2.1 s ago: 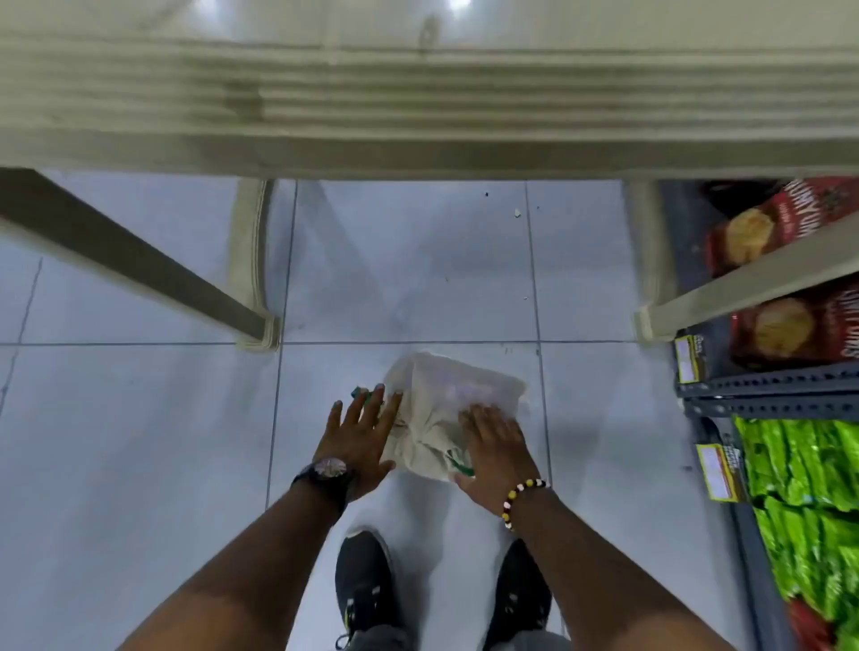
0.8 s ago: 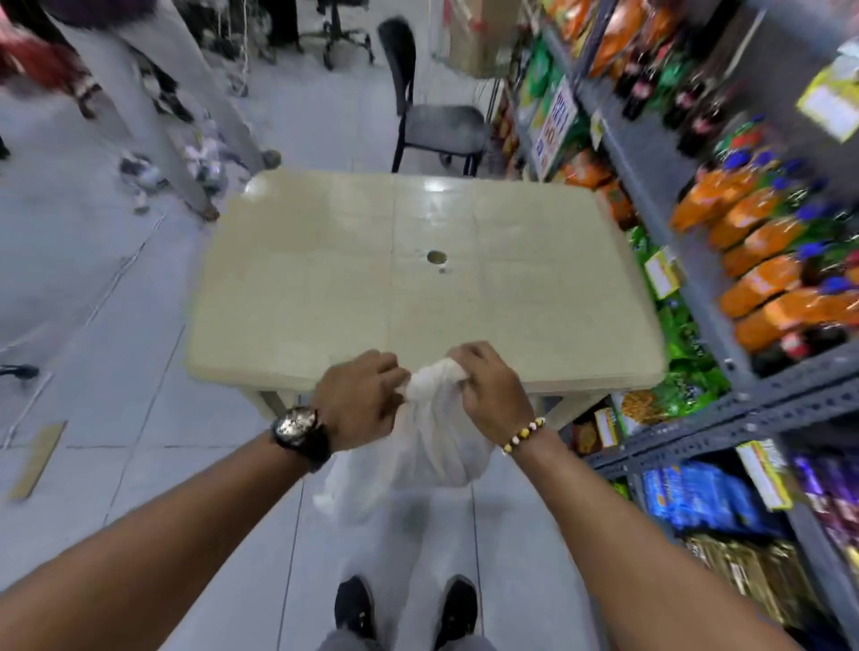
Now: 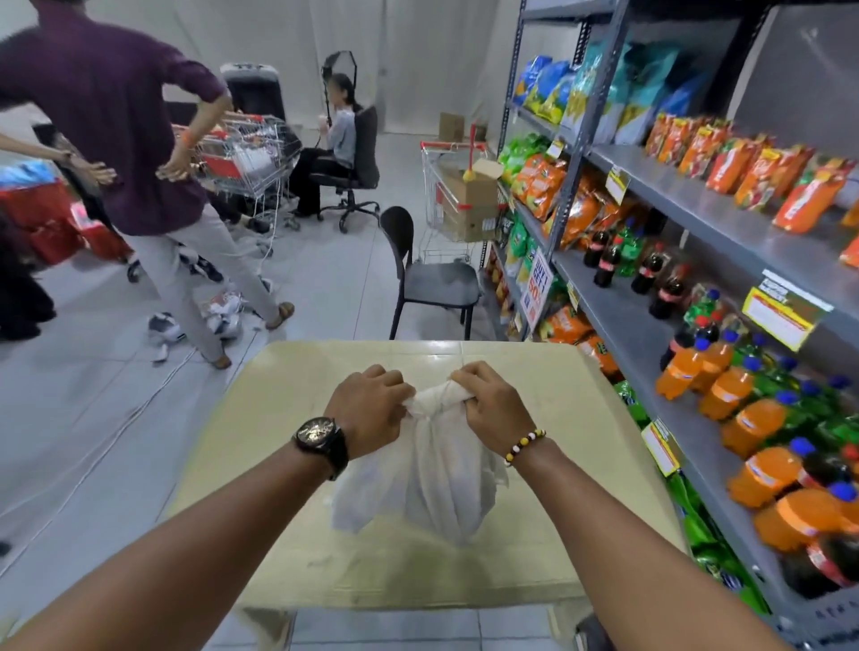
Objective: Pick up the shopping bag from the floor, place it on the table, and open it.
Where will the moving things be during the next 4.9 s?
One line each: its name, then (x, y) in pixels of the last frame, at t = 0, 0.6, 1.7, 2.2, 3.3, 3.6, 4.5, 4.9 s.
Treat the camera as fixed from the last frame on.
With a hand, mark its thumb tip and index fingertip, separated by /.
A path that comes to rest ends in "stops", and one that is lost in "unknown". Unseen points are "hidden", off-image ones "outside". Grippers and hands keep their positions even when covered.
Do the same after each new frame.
white cloth shopping bag with green handles: (423, 470) (434, 470) (430, 460) (430, 460) (424, 437) (431, 454) (427, 494) (436, 498)
left hand: (397, 411)/(406, 404) (407, 435)/(411, 411) (421, 421)/(417, 427) (380, 433)/(376, 431) (339, 399)/(328, 413) (353, 417)/(342, 415) (416, 518)/(382, 542) (390, 467)/(391, 460)
right hand: (476, 397)/(454, 381) (467, 424)/(450, 415) (467, 434)/(457, 429) (480, 416)/(469, 406) (532, 378)/(531, 374) (526, 405)/(526, 386) (493, 491)/(489, 501) (483, 456)/(481, 454)

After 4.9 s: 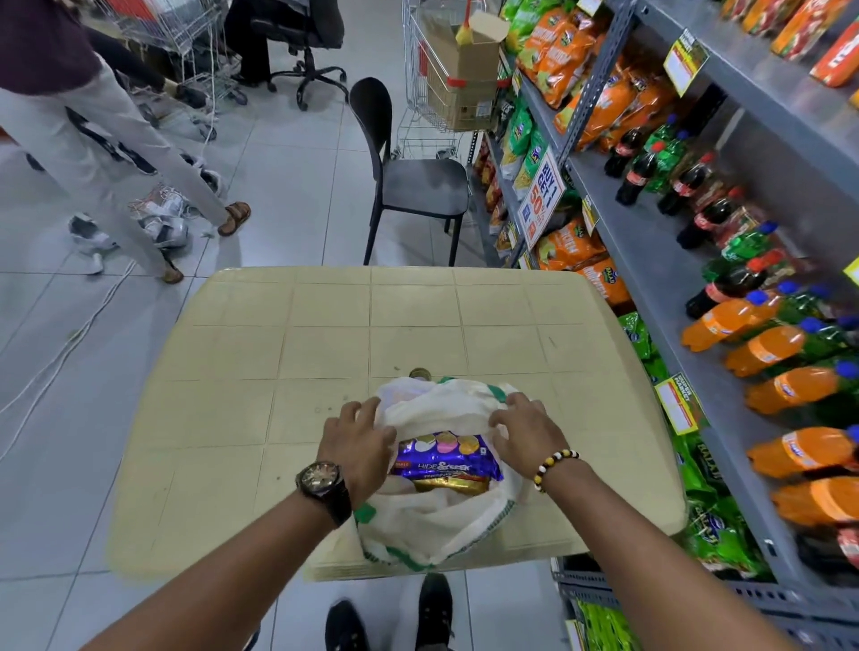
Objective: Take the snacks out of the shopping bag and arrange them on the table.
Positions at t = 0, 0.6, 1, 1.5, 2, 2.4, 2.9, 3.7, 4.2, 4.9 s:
white cloth shopping bag with green handles: (438, 477) (431, 460) (428, 457) (436, 457) stops
blue Hide & Seek creme sandwich pack: (446, 456) (446, 456) (433, 421) (434, 422) (438, 428) (547, 402) (606, 428) (584, 448) stops
blue Hide & Seek creme sandwich pack: hidden hidden hidden hidden hidden (461, 428) (461, 428) (461, 428) (453, 438) (440, 445)
left hand: (385, 454)/(385, 442) (347, 426)/(365, 387) (364, 402)/(361, 380) (388, 409)/(384, 404) (397, 393)/(403, 427) (515, 356)/(512, 388) (598, 377)/(591, 412) (460, 376)/(466, 377) (410, 430)/(409, 427) (393, 435)/(409, 456)
right hand: (494, 434)/(490, 429) (522, 427)/(497, 392) (457, 443)/(455, 398) (485, 415)/(498, 409) (482, 426)/(473, 423) (587, 408)/(575, 410) (627, 455)/(622, 449) (539, 417)/(542, 389) (497, 441)/(494, 439) (476, 455)/(468, 459)

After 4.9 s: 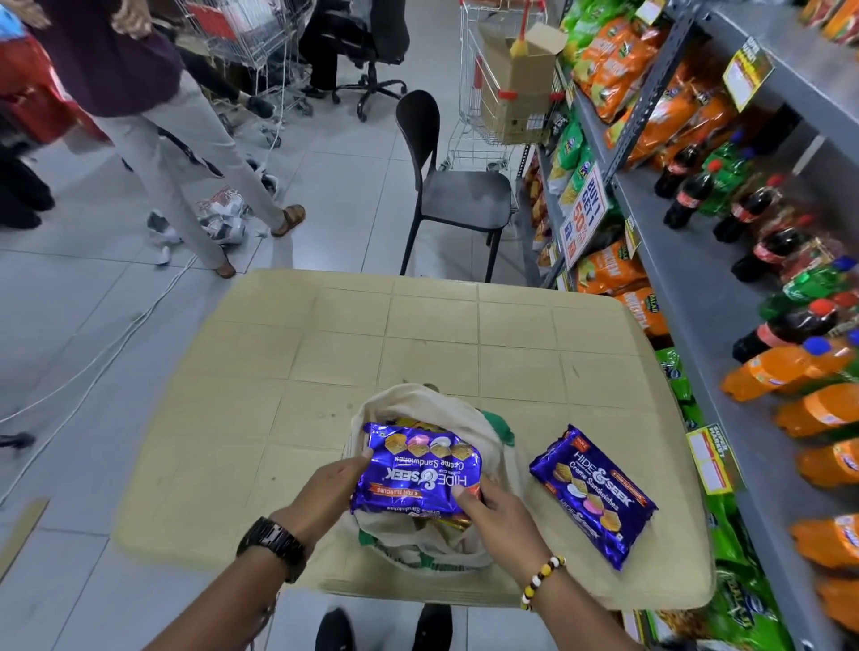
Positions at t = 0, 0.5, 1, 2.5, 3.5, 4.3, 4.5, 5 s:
white cloth shopping bag with green handles: (432, 477) (432, 477) (432, 477) (408, 478) (402, 492) stops
blue Hide & Seek creme sandwich pack: (419, 471) (273, 451) (252, 459) stops
gold Krack Jack biscuit pack: (450, 518) (450, 518) (450, 518) (450, 518) (408, 519) (351, 450) (390, 409) (433, 315)
left hand: (373, 455)/(388, 478) (221, 463)/(243, 474) (204, 451)/(226, 472) (346, 518)/(332, 473) (361, 483)/(376, 495) (267, 395)/(299, 428) (309, 346)/(328, 387) (390, 283)/(404, 314)
right hand: (455, 488)/(448, 490) (308, 455)/(300, 441) (272, 481)/(284, 478) (472, 562)/(478, 524) (449, 549)/(433, 544) (401, 454)/(372, 451) (438, 387)/(431, 401) (474, 319)/(472, 315)

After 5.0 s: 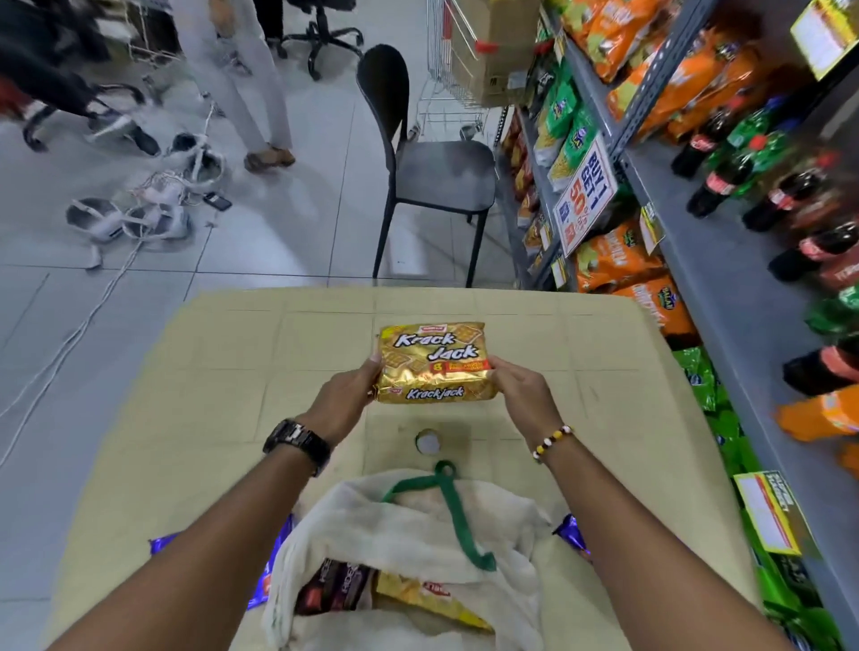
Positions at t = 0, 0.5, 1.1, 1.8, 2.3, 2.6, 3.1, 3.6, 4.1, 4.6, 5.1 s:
white cloth shopping bag with green handles: (409, 564) (409, 564) (409, 564) (413, 571) (384, 564) (390, 575) (383, 586) (361, 562) (376, 573) (368, 572) (368, 572)
gold Krack Jack biscuit pack: (434, 362) (425, 389) stops
left hand: (381, 347)/(400, 379) (399, 398)/(395, 402) (378, 591)/(385, 592) (343, 638)/(348, 632) (252, 600)/(260, 568) outside/(244, 643) outside/(208, 603) (249, 587)/(198, 516) outside/(232, 585) outside/(115, 628) (148, 646)/(141, 588)
right hand: (490, 372)/(485, 360) (454, 429)/(448, 417) outside/(435, 612) (484, 624)/(513, 586) (356, 598)/(383, 528) outside/(320, 649) outside/(348, 600) (408, 487)/(391, 478) (394, 533)/(395, 478) (306, 624)/(324, 592) (276, 618)/(313, 604)

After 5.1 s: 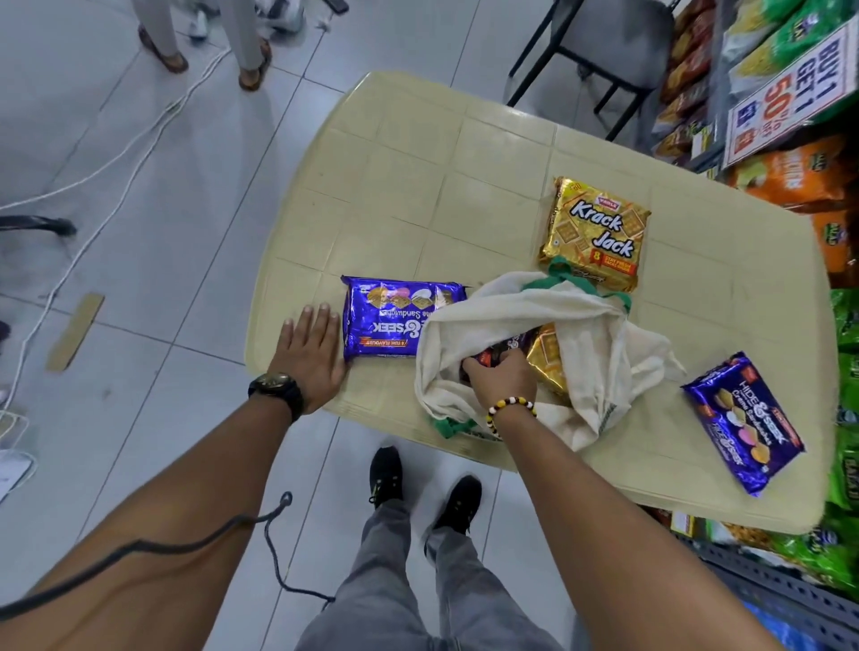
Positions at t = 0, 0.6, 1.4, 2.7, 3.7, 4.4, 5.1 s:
white cloth shopping bag with green handles: (534, 360) (534, 360) (534, 360) (534, 360) (531, 362) (551, 366) (548, 383)
slim purple Hide & Seek biscuit pack: (491, 357) (512, 405) (383, 203) (391, 225) stops
left hand: (346, 354)/(330, 314) (331, 337)/(322, 304) (330, 322)/(313, 288) (338, 297)/(331, 278) (409, 355)/(435, 322) (536, 455)/(566, 428) (622, 487)/(603, 477)
right hand: (466, 361)/(491, 364) (532, 455)/(536, 446) (417, 237)/(422, 215) (485, 370)/(514, 373) (588, 382)/(585, 380) (669, 354)/(667, 311) (675, 354)/(662, 322)

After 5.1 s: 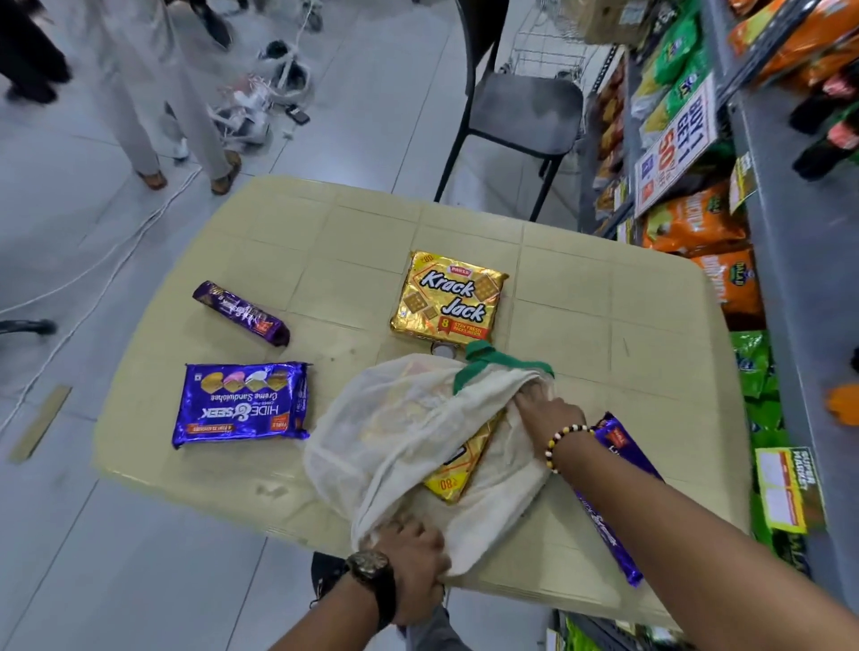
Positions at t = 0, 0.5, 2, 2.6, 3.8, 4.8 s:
white cloth shopping bag with green handles: (427, 456) (421, 434) (419, 452) (419, 452) (419, 452) (406, 447)
gold Krack Jack biscuit pack: (463, 459) (463, 459) (422, 463) (504, 446) (647, 358) (592, 360)
left hand: (440, 582)/(438, 568) (358, 420)/(347, 418) (383, 435)/(388, 453) (469, 415)/(468, 439) (518, 349)/(511, 340) (272, 426)/(298, 400)
right hand: (528, 420)/(518, 386) (472, 381)/(466, 345) (436, 500)/(427, 509) (536, 492)/(516, 495) (664, 382)/(676, 379) (386, 346)/(382, 338)

